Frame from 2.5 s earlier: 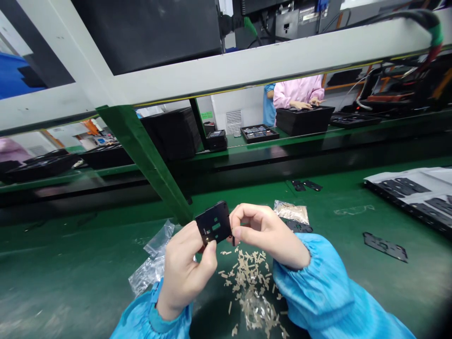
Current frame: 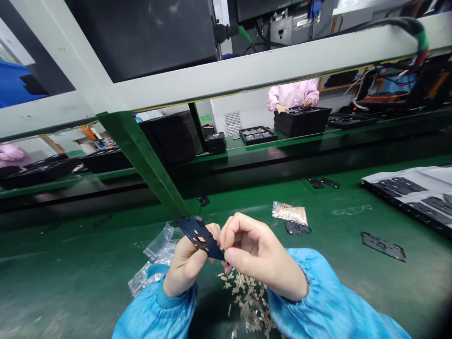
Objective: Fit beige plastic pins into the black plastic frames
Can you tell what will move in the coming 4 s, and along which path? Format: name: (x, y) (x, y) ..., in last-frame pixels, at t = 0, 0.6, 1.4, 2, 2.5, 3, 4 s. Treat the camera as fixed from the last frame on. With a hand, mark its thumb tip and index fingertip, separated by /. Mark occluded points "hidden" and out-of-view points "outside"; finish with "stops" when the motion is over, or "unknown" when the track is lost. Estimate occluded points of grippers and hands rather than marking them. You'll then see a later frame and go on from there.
black plastic frame: (201, 237) (215, 224) (221, 223) (208, 225) (203, 235) (204, 227) (216, 210)
left hand: (202, 249)/(211, 264) (216, 238)/(216, 263) (221, 234)/(216, 267) (211, 244)/(217, 264) (210, 252)/(219, 268) (206, 247)/(214, 264) (214, 225)/(214, 215)
right hand: (219, 257)/(234, 252) (229, 239)/(233, 248) (232, 235)/(229, 236) (234, 244)/(233, 252) (221, 255)/(232, 255) (227, 240)/(230, 257) (231, 213)/(236, 228)

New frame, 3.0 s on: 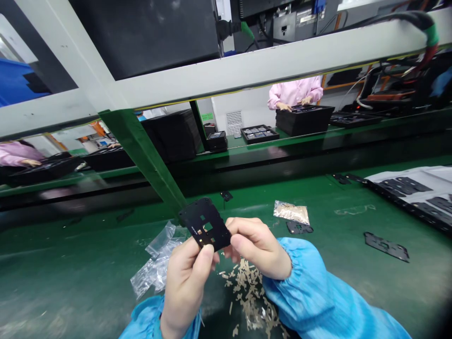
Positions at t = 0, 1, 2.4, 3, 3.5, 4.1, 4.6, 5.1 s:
black plastic frame: (206, 225) (217, 209) (269, 197) stops
black plastic frame: (227, 195) (227, 195) (164, 195) (171, 195) (209, 221) (218, 212) (213, 219) (216, 221)
left hand: (209, 245)/(216, 262) (216, 224)/(216, 213) (169, 199)/(176, 200) (174, 201)/(162, 185) (209, 213)/(212, 219) (218, 220)/(221, 227) (211, 221)/(213, 230) (214, 225)/(216, 234)
right hand: (230, 238)/(232, 255) (233, 211)/(238, 226) (199, 227)/(200, 222) (199, 228)/(201, 223) (214, 216)/(215, 210) (223, 218)/(223, 224) (234, 220)/(222, 222) (226, 221)/(222, 228)

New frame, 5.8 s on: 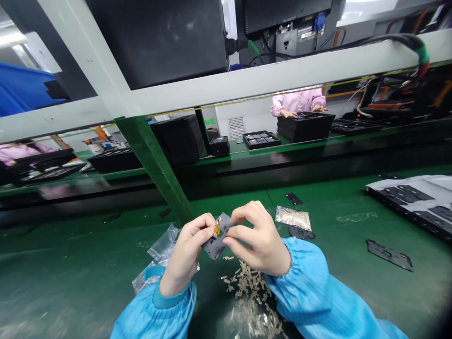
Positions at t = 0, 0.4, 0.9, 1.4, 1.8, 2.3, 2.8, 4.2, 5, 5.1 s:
left hand: (216, 226)/(211, 238) (221, 231)/(218, 244) (214, 234)/(206, 213) (213, 239)/(204, 218) (212, 241)/(204, 220) (210, 240)/(200, 218) (206, 240)/(191, 217) (215, 234)/(205, 210) (224, 237)/(214, 216) (224, 238)/(214, 215)
right hand: (226, 236)/(229, 238) (233, 230)/(228, 237) (237, 224)/(239, 231) (235, 230)/(235, 238) (231, 228)/(234, 234) (230, 230)/(235, 237) (233, 236)/(239, 243) (229, 244)/(233, 251) (232, 265)/(226, 246) (224, 273)/(225, 247)

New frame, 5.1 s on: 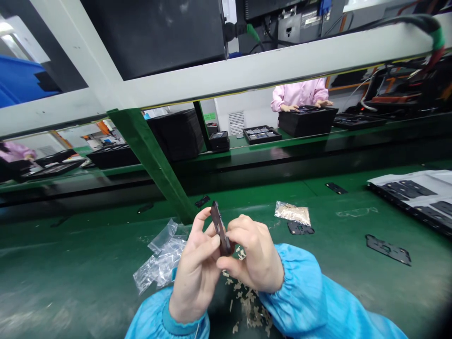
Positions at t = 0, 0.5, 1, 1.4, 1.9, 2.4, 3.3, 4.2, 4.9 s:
black plastic frame: hidden hidden (257, 188) (263, 194) (266, 197) stops
black plastic frame: (203, 201) (203, 201) (203, 201) (203, 196) (203, 188) (178, 197) hidden hidden hidden
left hand: (221, 234)/(212, 210) (217, 232)/(199, 210) (207, 198)/(204, 192) unknown
right hand: (220, 270)/(222, 243) (231, 249)/(232, 257) (253, 198)/(253, 196) (246, 212)/(246, 205) (200, 234)/(200, 227) (220, 209)/(217, 209) (230, 214)/(229, 219) (232, 215)/(232, 215) (236, 219)/(229, 227)

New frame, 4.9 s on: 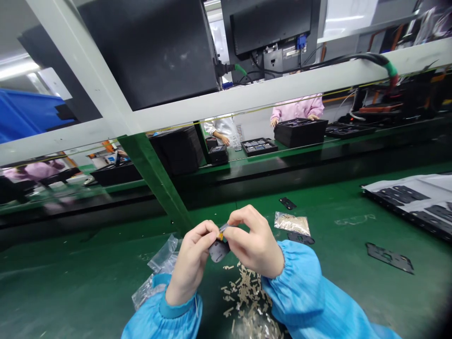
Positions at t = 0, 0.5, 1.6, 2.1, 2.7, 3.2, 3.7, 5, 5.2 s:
black plastic frame: (220, 246) (206, 225) (204, 231) (203, 231) (204, 230) (206, 230) (210, 234) (216, 232) (211, 230)
left hand: (216, 230)/(215, 239) (209, 240)/(208, 237) (208, 244)/(207, 244) (207, 246)/(206, 245) (206, 245)/(203, 244) (202, 242)/(192, 230) (206, 242)/(195, 228) (214, 238)/(211, 233) (212, 240)/(205, 239)
right hand: (232, 231)/(226, 239) (231, 232)/(232, 240) (224, 238)/(229, 241) (224, 237)/(230, 243) (225, 239)/(230, 244) (225, 246)/(231, 251) (221, 249)/(228, 253) (217, 258)/(222, 241) (227, 250)/(232, 258)

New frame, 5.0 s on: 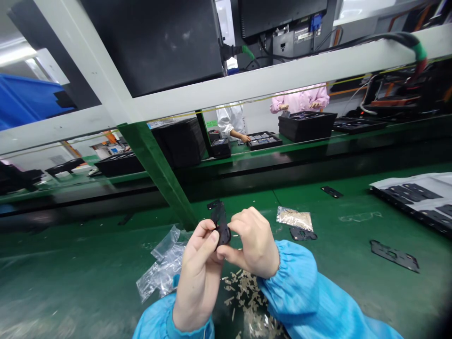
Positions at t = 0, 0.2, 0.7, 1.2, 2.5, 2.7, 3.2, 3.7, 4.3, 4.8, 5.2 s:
black plastic frame: (220, 225) (215, 223) (220, 208) (248, 194) (258, 209) stops
clear bag of beige pins: (295, 218) (295, 218) (295, 218) (295, 218) (295, 218) (295, 218) (295, 218) (295, 218) (295, 218) (290, 217) (272, 224)
pile of small beige pieces: (248, 297) (248, 297) (248, 297) (248, 297) (254, 310) (253, 310) (259, 331) (280, 330) outside stops
left hand: (217, 231)/(213, 226) (214, 233)/(207, 231) (208, 221)/(197, 207) (209, 202)/(212, 198) (212, 325)/(218, 297) (231, 299)/(232, 275) (212, 328)/(216, 302) (266, 299)/(272, 283) (257, 287)/(267, 280) (263, 253)/(267, 250) (280, 224)/(269, 208)
right hand: (219, 251)/(225, 234) (230, 244)/(235, 251) (240, 213)/(246, 227) (244, 204)/(246, 199) (248, 298)/(238, 281) (270, 292)/(259, 292) (253, 302)/(242, 307) (299, 296)/(281, 287) (298, 257)/(294, 263) (296, 224)/(295, 207) (277, 237)/(275, 216)

